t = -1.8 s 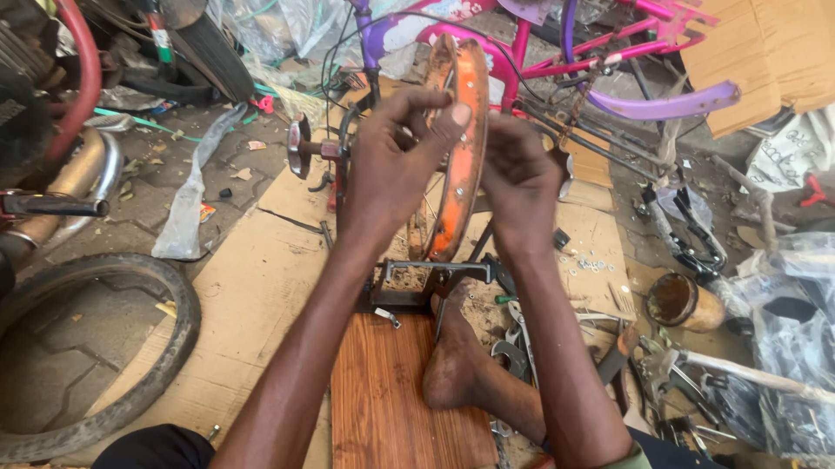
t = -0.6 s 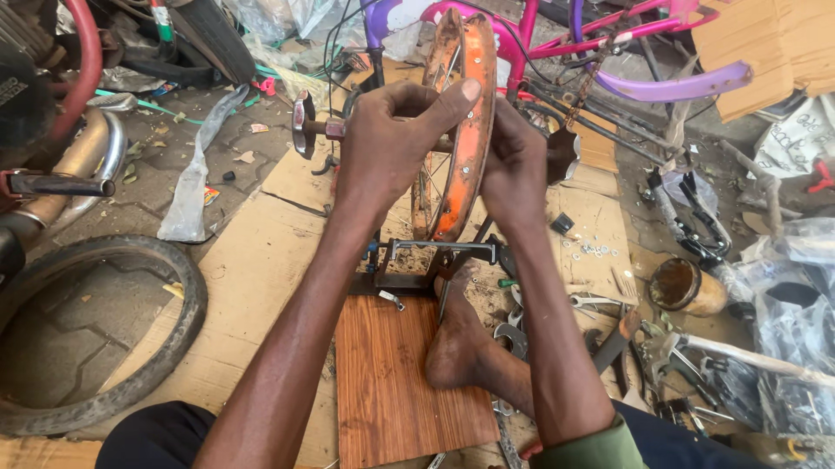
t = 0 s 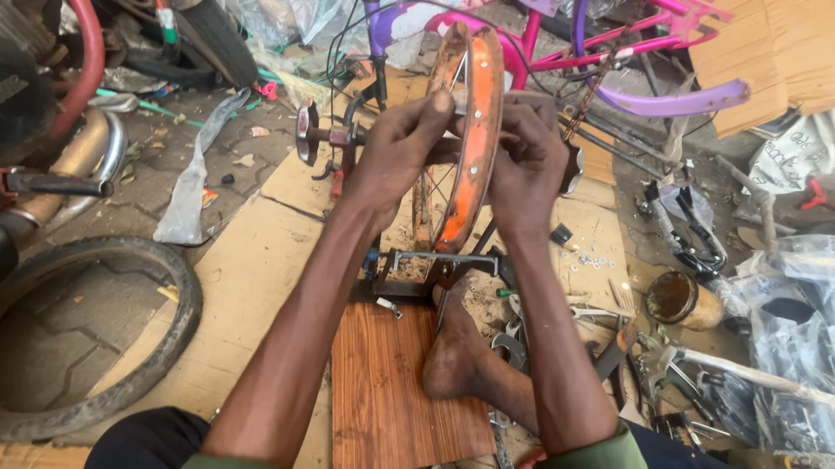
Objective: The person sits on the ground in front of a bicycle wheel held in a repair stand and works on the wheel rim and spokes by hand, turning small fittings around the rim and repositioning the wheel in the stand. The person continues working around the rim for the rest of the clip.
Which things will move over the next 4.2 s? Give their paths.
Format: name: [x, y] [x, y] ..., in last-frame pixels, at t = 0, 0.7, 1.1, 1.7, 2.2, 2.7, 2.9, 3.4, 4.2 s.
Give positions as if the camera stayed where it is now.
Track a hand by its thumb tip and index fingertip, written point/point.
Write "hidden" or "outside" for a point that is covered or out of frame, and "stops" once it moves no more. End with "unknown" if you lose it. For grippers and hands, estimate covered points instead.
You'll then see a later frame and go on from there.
orange bicycle wheel: [461, 138] [462, 137] [462, 136] [459, 138] [457, 140] [461, 141] [459, 148] [451, 157] [462, 137]
left hand: [446, 93]/[475, 117] [439, 95]/[464, 127] [443, 81]/[446, 102] [472, 65]/[474, 91] [470, 61]/[474, 91] [471, 62]/[470, 95] [463, 66]/[465, 88] [422, 86]/[422, 125] [448, 115]/[463, 161]
right hand: [477, 129]/[478, 109] [466, 118]/[471, 107] [464, 124]/[467, 109] [498, 149]/[500, 120] [471, 140]/[467, 111] [459, 157]/[450, 118] [463, 129]/[468, 89] [445, 124]/[458, 95] [455, 161]/[457, 113]

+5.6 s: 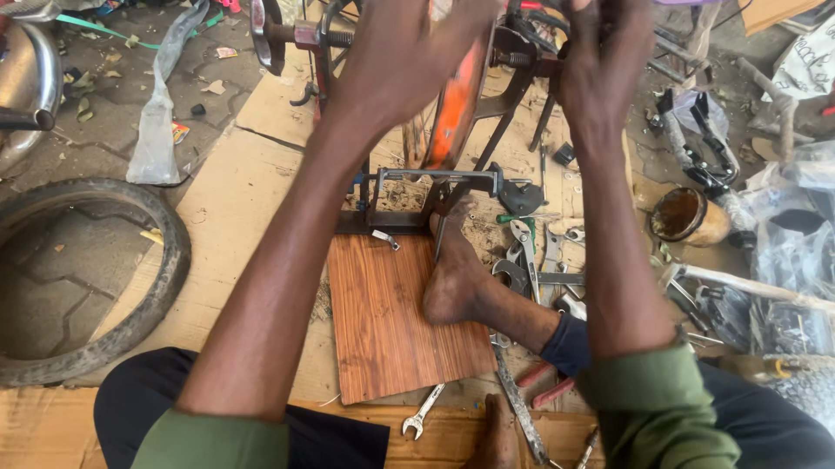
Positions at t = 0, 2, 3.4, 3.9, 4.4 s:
orange bicycle wheel: [454, 72] [455, 68] [439, 35] stops
round silver spoke wrench: hidden [559, 4] hidden [577, 7] [570, 14]
metal wheel truing stand: [428, 167] [426, 164] [420, 155] [423, 150] [430, 159]
left hand: [487, 27]/outside outside unknown
right hand: outside outside/[573, 1] outside/[579, 2] outside [575, 9]/[575, 8]

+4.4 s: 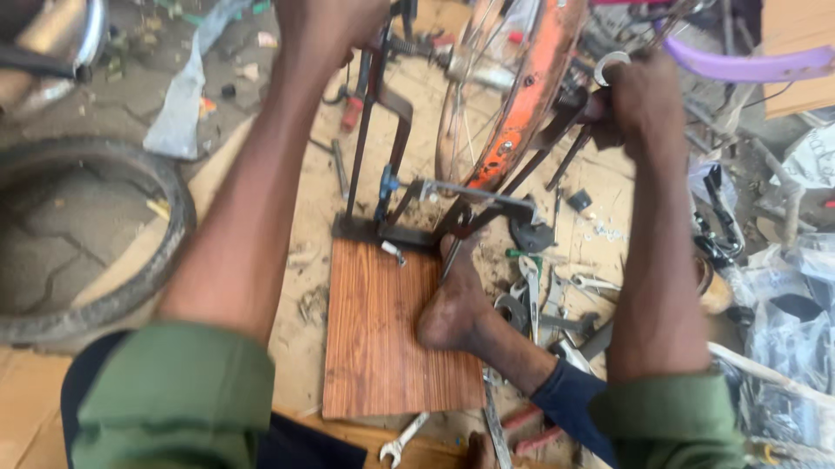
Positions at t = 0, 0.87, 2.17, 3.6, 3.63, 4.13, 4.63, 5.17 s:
round silver spoke wrench: [612, 68] [607, 72] [647, 65] [615, 61] [611, 64] [621, 70] [640, 57] [661, 81]
right hand: [618, 64]/[617, 63] [616, 67]/[611, 73] [644, 68]/[633, 72] [622, 57]/[628, 67] [608, 61]/[613, 76] [623, 60]/[623, 65] [629, 68]/[635, 55] [656, 72]/[660, 65]

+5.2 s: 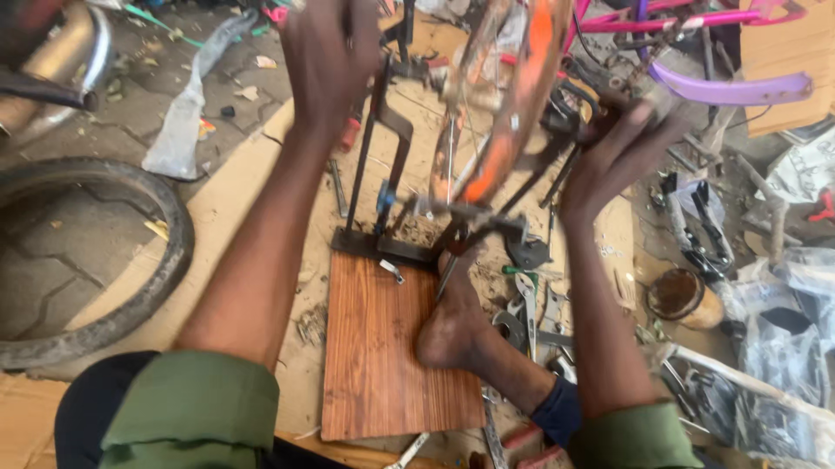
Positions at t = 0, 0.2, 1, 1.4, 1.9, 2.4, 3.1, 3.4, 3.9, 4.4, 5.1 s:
round silver spoke wrench: [648, 104] [609, 83] [652, 103] [661, 102] [650, 107] [651, 111] [604, 96] [644, 88] [654, 92] stops
right hand: [643, 97]/[647, 89] [600, 89]/[597, 93] [648, 93]/[647, 87] [649, 103]/[655, 91] [656, 103]/[647, 98] [654, 101]/[665, 84] [603, 94]/[600, 103] [645, 80]/[654, 73] [654, 94]/[654, 85] stops

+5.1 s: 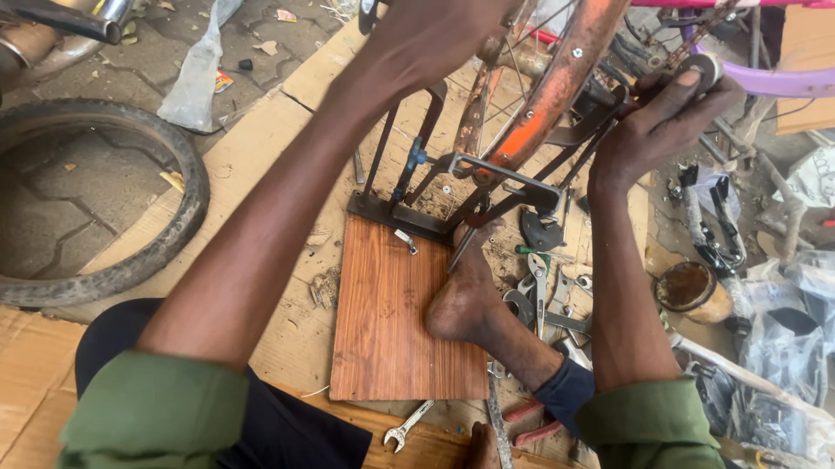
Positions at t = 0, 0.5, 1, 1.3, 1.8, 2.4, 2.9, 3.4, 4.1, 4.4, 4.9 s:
orange bicycle wheel: [538, 72] [538, 74] [540, 79] [540, 81] [551, 75] [541, 78] [539, 74] [538, 77] [557, 46] [554, 35] [539, 40]
round silver spoke wrench: [698, 72] [695, 72] [699, 72] [696, 72] [698, 73] [694, 73] [692, 71] [694, 73] [686, 74] [688, 83] [554, 124]
left hand: outside/[479, 34] [537, 43]/[505, 109] unknown
right hand: [695, 78]/[696, 68] [695, 77]/[691, 73] [697, 78]/[691, 74] [696, 78]/[689, 74] [695, 77]/[693, 71] [695, 75]/[693, 70] [694, 74]/[693, 68] [689, 78]/[693, 69] [686, 77]/[680, 76] [687, 77]/[676, 88] [522, 151]/[558, 101]

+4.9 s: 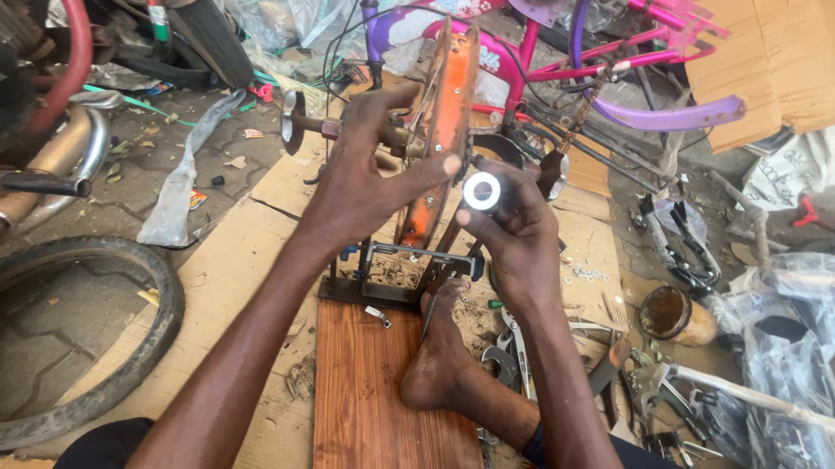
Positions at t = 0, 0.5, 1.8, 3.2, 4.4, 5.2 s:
orange bicycle wheel: [438, 133] [439, 133] [448, 140] [448, 151] [440, 147] [441, 148]
round silver spoke wrench: [481, 190] [477, 165] [484, 121] hidden [482, 139] hidden
left hand: [451, 168]/[422, 110] [456, 87]/[447, 69] [465, 46]/[462, 51] [474, 40]/[457, 41] [464, 43]/[459, 64] [469, 42]/[462, 67]
right hand: [460, 218]/[480, 171] [462, 191]/[484, 143] [466, 114]/[482, 110] [473, 87]/[463, 65] [465, 157]/[486, 148] [474, 126]/[455, 115]

